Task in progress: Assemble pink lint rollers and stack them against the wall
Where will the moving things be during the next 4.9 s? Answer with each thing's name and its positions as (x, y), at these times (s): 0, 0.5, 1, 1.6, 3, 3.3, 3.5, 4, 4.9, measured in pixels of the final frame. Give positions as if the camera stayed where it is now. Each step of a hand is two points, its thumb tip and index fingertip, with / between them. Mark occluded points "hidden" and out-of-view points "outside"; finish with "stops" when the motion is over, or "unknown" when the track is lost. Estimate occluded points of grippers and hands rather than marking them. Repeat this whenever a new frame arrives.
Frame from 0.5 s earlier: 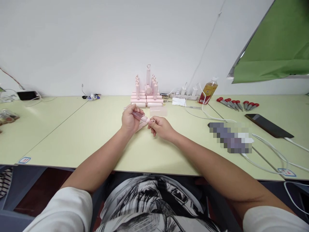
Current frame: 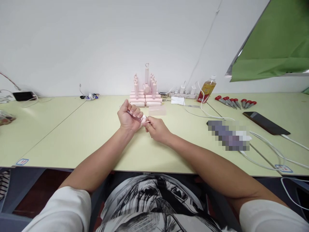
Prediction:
pink lint roller head: (141, 124) (140, 124) (140, 123) (137, 111) (147, 117) (147, 115) (147, 117) (148, 114) (148, 112)
translucent pink roller handle: (137, 116) (138, 116) (148, 114) (147, 116) (162, 131) (160, 130) (161, 131) (161, 129) (158, 114)
clear roller cover: (157, 111) (157, 111) (157, 111) (157, 111) (157, 111) (149, 108) (142, 106) (143, 105) hidden
left hand: (128, 95)/(129, 111) (137, 99)/(136, 113) (146, 120)/(143, 115) (140, 107)/(139, 109) unknown
right hand: (142, 122)/(146, 128) (144, 123)/(146, 129) (150, 122)/(152, 122) (149, 122)/(152, 124) (152, 127)/(153, 130) (150, 124)/(152, 128) (149, 124)/(152, 128) (149, 122)/(152, 127) (159, 107)/(152, 120)

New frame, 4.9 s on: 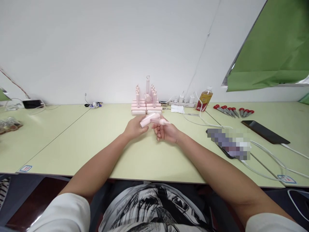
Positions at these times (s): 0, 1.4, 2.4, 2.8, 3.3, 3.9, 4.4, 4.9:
pink lint roller head: (149, 120) (129, 104) stops
translucent pink roller handle: (159, 121) (129, 93) stops
pink lint roller frame: (139, 111) (139, 111) (146, 119) (136, 115) (147, 115) (155, 131) (154, 134) (151, 132)
translucent pink roller handle: hidden (139, 99) (139, 113) (126, 110) (136, 113) (146, 141) (150, 146) (148, 144)
clear roller cover: hidden hidden (153, 122) (158, 121) hidden hidden (160, 120) (160, 120)
white adhesive roll: hidden hidden (151, 122) (140, 116) (152, 116) (154, 123) (152, 128) (150, 125)
pink handle cap with loop: hidden hidden (133, 106) (118, 105) (124, 111) (140, 149) (147, 158) (145, 156)
right hand: (159, 115)/(153, 127) (148, 131)/(148, 135) (149, 126)/(150, 123) (162, 123)/(163, 117) (160, 116)/(159, 113) (154, 127)/(152, 124) (152, 131)/(150, 129) (149, 127)/(148, 127)

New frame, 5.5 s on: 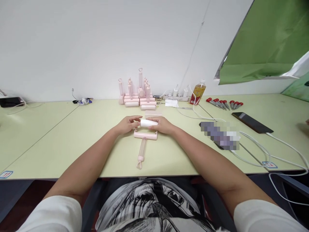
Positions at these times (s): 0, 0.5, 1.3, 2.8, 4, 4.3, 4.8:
white adhesive roll: (149, 123) (149, 125) (151, 120) (140, 112) (166, 111) stops
round pink end cap: hidden (140, 125) (142, 125) hidden hidden hidden (149, 125)
round pink end cap: hidden hidden hidden (145, 126) (156, 125) (159, 124) (159, 124)
left hand: (140, 125)/(142, 119) (141, 127)/(143, 124) (142, 125)/(141, 123) (135, 110)/(133, 112) (165, 131)/(160, 133) (169, 130)/(159, 130) (143, 117)/(145, 112)
right hand: (148, 129)/(144, 120) (149, 130)/(145, 122) (151, 117)/(151, 119) (144, 129)/(145, 133) (162, 111)/(164, 108) (161, 113)/(163, 110) (160, 119)/(159, 121)

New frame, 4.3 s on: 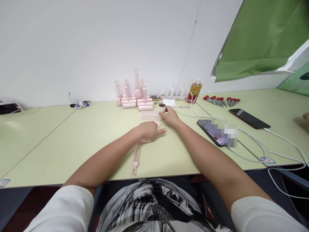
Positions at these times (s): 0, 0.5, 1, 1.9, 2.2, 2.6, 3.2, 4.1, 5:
pink lint roller frame: (144, 140) (144, 140) (144, 140) (129, 128) (134, 123) (133, 125) (128, 116) (154, 120) (151, 120)
translucent pink roller handle: (137, 153) (137, 153) (137, 153) (141, 136) (142, 131) (143, 126) (145, 121) (144, 135) (145, 133)
pink handle cap with loop: (135, 167) (135, 167) (135, 167) (148, 142) hidden hidden hidden hidden hidden
left hand: (167, 130)/(157, 130) (141, 118)/(143, 113) (145, 116)/(146, 111) (140, 125)/(134, 129) (138, 115)/(136, 118) (143, 123)/(145, 122) (133, 114)/(133, 114) (152, 120)/(150, 119) (145, 124)/(143, 125)
right hand: (159, 113)/(161, 110) (158, 119)/(157, 121) (153, 124)/(149, 124) (150, 117)/(149, 114) (144, 130)/(147, 129) (144, 131)/(144, 131) (150, 126)/(148, 125) (146, 139)/(143, 137) (148, 138)/(143, 132)

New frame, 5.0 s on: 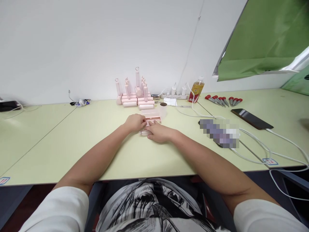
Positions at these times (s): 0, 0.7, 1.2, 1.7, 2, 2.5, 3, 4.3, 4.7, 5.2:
translucent pink roller handle: (146, 133) (143, 123) (145, 127) (144, 127) (143, 127) (139, 122) (135, 115) (146, 118) (146, 115) (147, 122)
pink handle cap with loop: hidden (151, 124) hidden hidden hidden hidden (151, 118) (168, 116) stops
left hand: (145, 123)/(144, 124) (138, 124)/(138, 125) (146, 130)/(147, 128) (147, 129)/(145, 126) (147, 129)/(144, 129) (142, 122)/(135, 125) (128, 106)/(129, 109) (147, 125)/(145, 123) (148, 123)/(145, 122) (149, 124)/(147, 120)
right hand: (149, 137)/(143, 131) (146, 128)/(148, 126) (143, 120)/(150, 131) (143, 119)/(148, 130) (142, 120)/(146, 131) (148, 112)/(153, 123) (148, 110)/(150, 121) (166, 119)/(167, 116) (163, 109)/(165, 106) (167, 106)/(171, 108)

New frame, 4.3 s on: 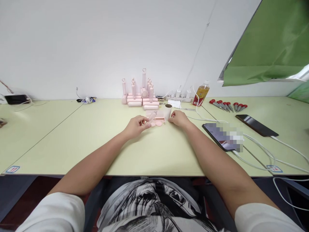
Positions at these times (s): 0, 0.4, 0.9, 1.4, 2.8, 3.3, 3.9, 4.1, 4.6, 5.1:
pink lint roller: (151, 107) (151, 107) (151, 107) (151, 107) (147, 96) (155, 110) (147, 120) (144, 128) (140, 136) (141, 131)
clear roller cover: hidden hidden hidden hidden (148, 99) (154, 116) (143, 116) (135, 108) (138, 113) (137, 117)
left hand: (152, 125)/(149, 123) (152, 123)/(149, 122) (153, 124)/(151, 121) (151, 124)/(149, 120) (144, 89)/(141, 90) (152, 113)/(150, 110) (144, 115)/(145, 120) (136, 113)/(134, 107) (135, 118)/(135, 108) (147, 127)/(147, 126)
right hand: (169, 121)/(171, 118) (168, 110)/(169, 107) (171, 108)/(175, 110) (166, 113)/(169, 115) (159, 110)/(160, 114) (159, 106)/(151, 110) (146, 128)/(144, 126) (143, 134)/(143, 136) (143, 144)/(145, 145) (146, 128)/(148, 125)

